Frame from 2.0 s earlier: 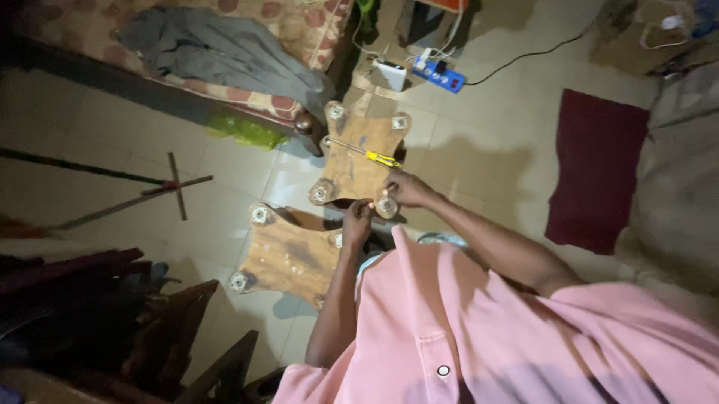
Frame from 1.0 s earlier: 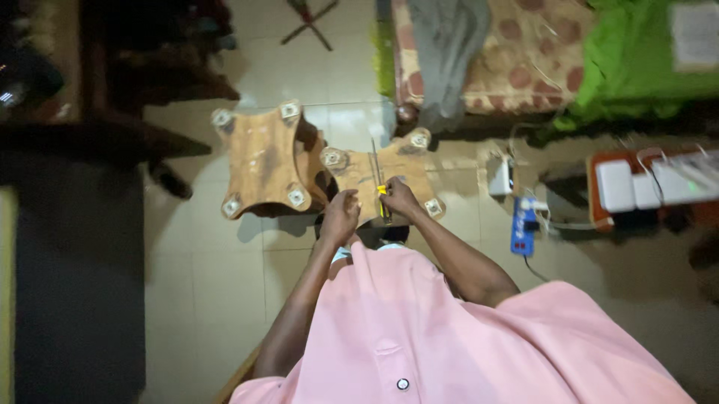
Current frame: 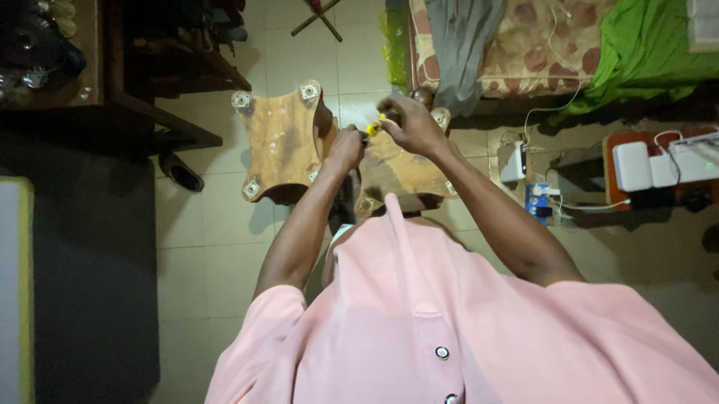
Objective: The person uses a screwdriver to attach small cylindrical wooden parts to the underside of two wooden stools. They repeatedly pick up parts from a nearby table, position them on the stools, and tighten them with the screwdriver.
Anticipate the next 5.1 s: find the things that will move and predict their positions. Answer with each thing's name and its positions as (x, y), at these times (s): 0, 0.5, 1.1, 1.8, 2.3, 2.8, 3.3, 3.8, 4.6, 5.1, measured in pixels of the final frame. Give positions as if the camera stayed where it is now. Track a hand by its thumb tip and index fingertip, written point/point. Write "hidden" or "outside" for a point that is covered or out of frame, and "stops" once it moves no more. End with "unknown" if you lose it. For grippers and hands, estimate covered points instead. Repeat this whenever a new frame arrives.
yellow-handled screwdriver: (373, 128) (351, 119) (352, 116) (340, 112) (347, 114) (366, 107) (414, 112) stops
left hand: (362, 143)/(363, 140) (354, 132)/(352, 130) (352, 131)/(352, 129) (347, 131)/(350, 128) (348, 127)/(353, 121) (362, 127)/(365, 117) (403, 124)/(411, 113) stops
right hand: (379, 122)/(382, 108) (359, 123)/(347, 100) (359, 121)/(348, 102) (340, 116)/(336, 108) (343, 126)/(357, 110) (370, 114)/(362, 95) (421, 124)/(415, 99) (423, 107)/(422, 93) stops

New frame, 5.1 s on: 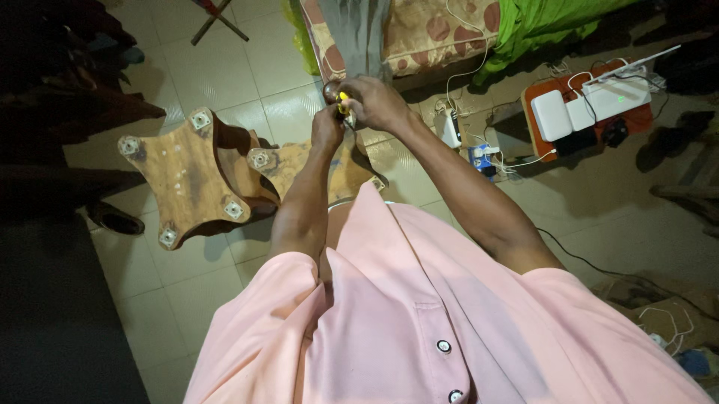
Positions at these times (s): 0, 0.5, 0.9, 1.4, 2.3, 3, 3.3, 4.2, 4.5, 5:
yellow-handled screwdriver: (343, 102) (345, 99) (349, 92) (346, 98) (333, 102) (361, 122) (362, 138) (360, 138) (360, 137) (357, 142)
left hand: (340, 117)/(344, 107) (339, 117)/(343, 105) (341, 111)/(344, 108) (345, 114)/(349, 106) (347, 125)/(345, 116) (356, 137)/(364, 129) (353, 149)/(357, 140) (361, 152)/(361, 138) (360, 148)/(360, 137) (361, 153)/(356, 145)
right hand: (349, 103)/(344, 86) (347, 90)/(333, 84) (354, 97)/(349, 80) (340, 107)/(349, 91) (334, 106)/(329, 83) (369, 129)/(360, 109) (370, 145)/(361, 129) (365, 146)/(367, 130) (365, 142)/(360, 126) (371, 148)/(361, 130)

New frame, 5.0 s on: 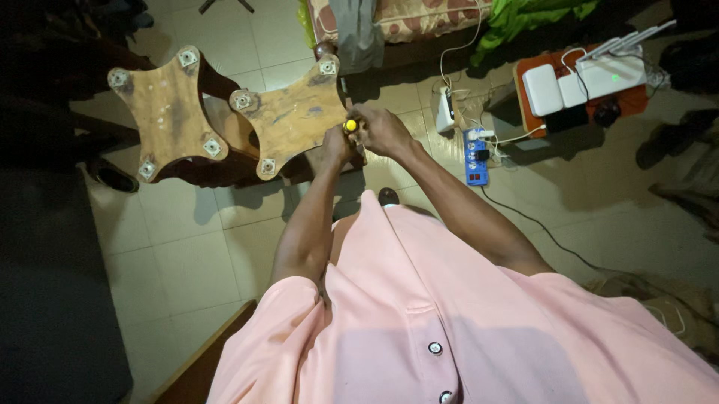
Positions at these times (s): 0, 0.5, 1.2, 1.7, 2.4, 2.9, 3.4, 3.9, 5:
yellow-handled screwdriver: (351, 127) (337, 134) (265, 145) (244, 146) (240, 147) (237, 150) (236, 152) (237, 146) (195, 146)
left hand: (355, 140)/(351, 131) (332, 141)/(337, 135) (276, 156)/(269, 154) (268, 152)/(262, 146) (265, 156)/(259, 147) (257, 157)/(258, 148) (260, 157)/(257, 150) (257, 159)/(254, 151) (220, 154)/(217, 143)
right hand: (362, 132)/(353, 114) (338, 144)/(343, 127) (273, 150)/(252, 130) (259, 147)/(240, 130) (260, 150)/(238, 136) (252, 152)/(232, 137) (243, 154)/(230, 145) (252, 148)/(229, 141) (210, 146)/(186, 135)

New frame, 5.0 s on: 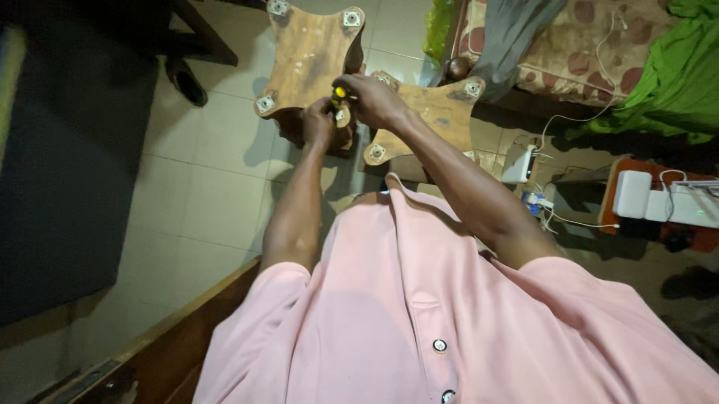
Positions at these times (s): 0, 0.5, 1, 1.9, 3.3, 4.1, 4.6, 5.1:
yellow-handled screwdriver: (338, 97) (337, 99) (328, 100) (321, 107) (331, 64) (302, 62) stops
left hand: (333, 112)/(335, 101) (331, 114)/(334, 106) (329, 108)/(335, 109) (324, 113)/(326, 118) (327, 85)/(325, 79) (314, 90)/(316, 83) (307, 88)/(310, 82) (309, 89)/(309, 85)
right hand: (350, 102)/(337, 83) (340, 107)/(345, 90) (331, 108)/(337, 96) (319, 111)/(339, 106) (327, 61)/(323, 35) (312, 80)/(302, 50) (304, 74)/(301, 50) (307, 74)/(302, 54)

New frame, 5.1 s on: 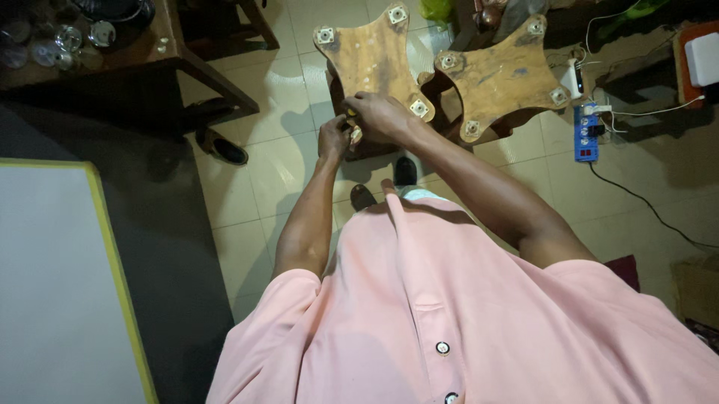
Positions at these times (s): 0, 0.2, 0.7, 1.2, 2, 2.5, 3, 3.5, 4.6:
yellow-handled screwdriver: (349, 114) (351, 112) (341, 114) (343, 117) hidden hidden (342, 115) (379, 103) (362, 7)
left hand: (353, 127)/(352, 122) (349, 133)/(354, 124) (349, 127)/(352, 129) (347, 134)/(350, 130) (340, 133)/(343, 121) (349, 131)/(350, 128) (348, 122)/(354, 117) (381, 115)/(382, 118) (355, 38)/(363, 26)
right hand: (361, 123)/(350, 105) (351, 115)/(365, 106) (343, 121)/(339, 112) (343, 126)/(358, 124) (352, 112)/(352, 110) (335, 125)/(348, 114) (345, 110)/(344, 103) (382, 111)/(383, 95) outside

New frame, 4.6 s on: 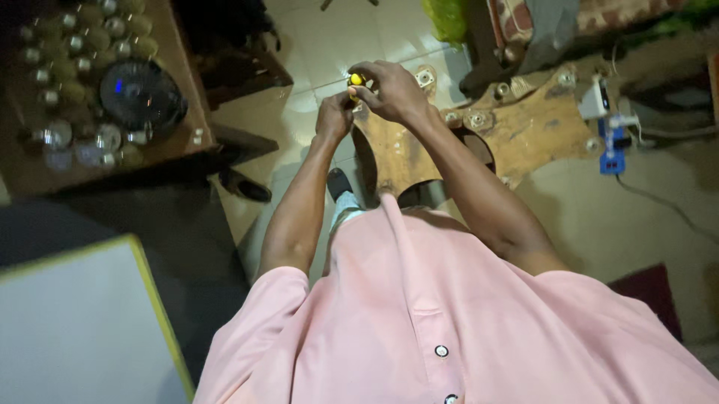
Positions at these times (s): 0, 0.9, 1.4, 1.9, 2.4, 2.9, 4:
left hand: (349, 105)/(357, 94) (355, 101)/(359, 94) (352, 100)/(355, 94) (347, 98)/(348, 96) (350, 103)/(353, 102) (353, 108)/(359, 101) (364, 107)/(365, 105)
right hand: (351, 90)/(353, 72) (348, 85)/(354, 68) (348, 89)/(351, 71) (333, 87)/(352, 78) (345, 93)/(348, 78) (351, 92)/(349, 78) (357, 97)/(367, 85)

